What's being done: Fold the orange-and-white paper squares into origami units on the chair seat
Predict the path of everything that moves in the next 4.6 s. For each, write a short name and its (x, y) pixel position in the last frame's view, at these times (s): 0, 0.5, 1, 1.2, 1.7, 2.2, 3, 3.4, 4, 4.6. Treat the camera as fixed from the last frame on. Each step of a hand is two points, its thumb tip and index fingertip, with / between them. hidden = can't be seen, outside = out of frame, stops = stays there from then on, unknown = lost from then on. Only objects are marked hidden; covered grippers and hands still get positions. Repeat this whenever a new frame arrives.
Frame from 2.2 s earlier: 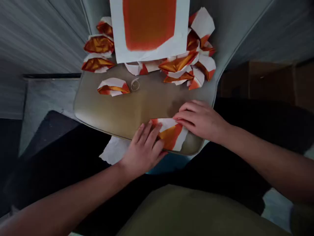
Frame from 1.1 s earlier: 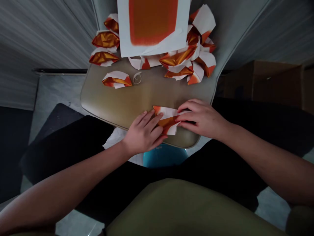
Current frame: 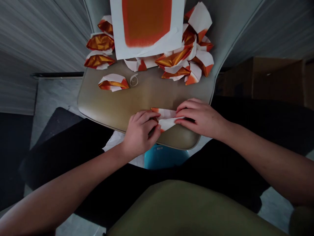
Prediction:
left hand: (159, 125)/(158, 129) (159, 126)/(159, 128) (161, 134)/(164, 134) (161, 132)/(162, 133) (159, 131)/(164, 126) (163, 133)/(164, 126) (164, 132)/(164, 125) (164, 132)/(164, 125) (159, 133)/(163, 124) (165, 132)/(164, 121)
right hand: (175, 121)/(174, 120) (177, 121)/(176, 122) (178, 120)/(176, 122) (177, 120)/(176, 121) (172, 117)/(174, 118) (183, 124)/(180, 117) (178, 134)/(177, 118) (177, 134)/(179, 116) (166, 143)/(165, 125) (179, 128)/(184, 113)

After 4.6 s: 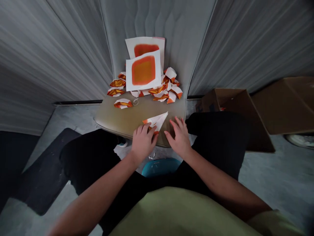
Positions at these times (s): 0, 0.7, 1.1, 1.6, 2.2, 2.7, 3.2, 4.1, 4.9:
orange-and-white folded paper: (156, 123) (160, 126) (160, 127) (160, 129) (160, 130) stops
left hand: (156, 135)/(156, 127) (155, 127)/(155, 122) (154, 128)/(155, 126) (155, 128)/(156, 126) (153, 130)/(154, 129) (153, 127)/(154, 129) (155, 130)/(154, 127) (154, 138)/(158, 132) (156, 146)/(157, 133)
right hand: (166, 131)/(169, 121) (161, 128)/(165, 119) (161, 129)/(164, 119) (162, 130)/(160, 123) (165, 130)/(162, 128) (165, 134)/(160, 132) (162, 133)/(160, 133) (162, 134)/(160, 132) (164, 138)/(161, 132)

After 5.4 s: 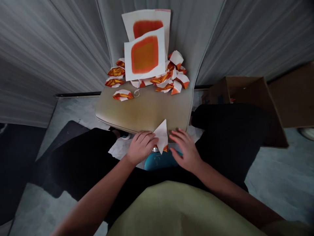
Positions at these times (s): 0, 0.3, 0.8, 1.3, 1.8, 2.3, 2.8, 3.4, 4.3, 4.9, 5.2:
orange-and-white folded paper: (161, 136) (167, 145) (163, 120) (166, 122) (167, 121) (167, 122) (167, 122) (167, 120) (164, 138) (158, 114) (154, 96)
left hand: (154, 142)/(157, 139) (159, 146)/(160, 145) (157, 117)/(157, 116) (160, 122)/(162, 121) (161, 126)/(163, 123) (163, 123)/(163, 120) (165, 125)/(167, 113) (164, 124)/(167, 113) (162, 144)/(162, 137) (161, 116)/(157, 113) (147, 94)/(140, 82)
right hand: (173, 146)/(169, 136) (173, 152)/(167, 142) (166, 115)/(164, 114) (173, 118)/(166, 119) (173, 117)/(166, 115) (167, 125)/(165, 119) (167, 135)/(163, 120) (165, 140)/(164, 123) (182, 117)/(178, 106) (165, 110)/(162, 113) (157, 86)/(160, 93)

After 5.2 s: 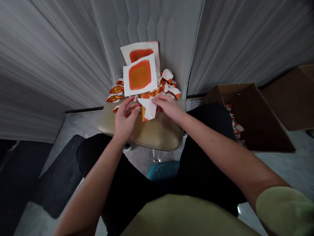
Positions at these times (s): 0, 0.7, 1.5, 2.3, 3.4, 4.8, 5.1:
orange-and-white folded paper: (148, 109) (155, 115) (155, 119) (158, 116) (149, 105) (147, 103) (145, 103)
left hand: (141, 107)/(136, 98) (145, 115)/(146, 106) (141, 116)/(145, 112) (144, 120)/(148, 115) (158, 118)/(152, 110) (144, 112)/(147, 105) (142, 113)/(145, 97)
right hand: (150, 100)/(153, 105) (149, 104)/(153, 108) (150, 110)/(153, 114) (149, 107)/(151, 110) (148, 102)/(153, 108) (146, 110)/(149, 109) (147, 110)/(147, 110)

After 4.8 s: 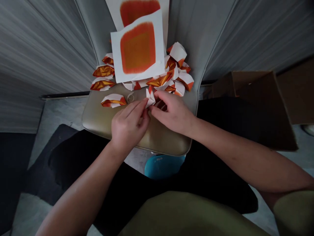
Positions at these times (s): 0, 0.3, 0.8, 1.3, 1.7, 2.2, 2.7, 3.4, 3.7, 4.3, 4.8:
orange-and-white folded paper: (151, 98) (149, 97) (138, 91) (137, 90) (138, 91) (140, 93) (151, 89) (160, 102) (156, 101) (158, 101) (158, 96)
left hand: (146, 111)/(151, 100) (143, 110)/(148, 89) (143, 100)/(145, 86) (142, 99)/(143, 84) (142, 101)/(143, 85) (140, 102)/(142, 84) (140, 107)/(125, 80) (154, 105)/(152, 113) (145, 115)/(142, 110) (150, 111)/(138, 106) (149, 111)/(142, 94)
right hand: (150, 107)/(154, 108) (150, 108)/(151, 108) (143, 100)/(138, 100) (139, 95)/(139, 103) (141, 95)/(143, 102) (143, 96)/(147, 101) (160, 94)/(150, 85) (168, 101)/(157, 94) (167, 101)/(157, 95) (166, 102)/(159, 99) (162, 100)/(152, 96)

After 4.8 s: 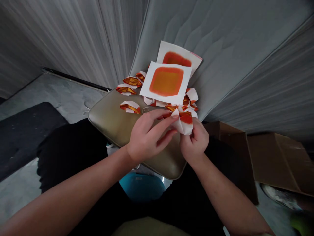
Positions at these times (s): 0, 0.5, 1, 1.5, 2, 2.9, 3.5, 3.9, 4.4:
orange-and-white folded paper: (183, 122) (180, 123) (179, 124) (174, 122) (171, 124) (170, 131) (170, 129) (169, 127) (171, 125)
left hand: (171, 130)/(178, 118) (177, 132)/(174, 123) (176, 132)/(174, 126) (172, 125)/(169, 123) (168, 128)/(165, 127) (167, 131)/(166, 128) (170, 131)/(167, 125) (168, 128)/(165, 121) (167, 126)/(163, 125)
right hand: (182, 125)/(176, 120) (182, 125)/(176, 122) (180, 125)/(175, 121) (181, 126)/(173, 119) (175, 124)/(168, 119) (172, 128)/(171, 127) (171, 128)/(170, 118) (169, 126)/(168, 123) (167, 127)/(167, 125)

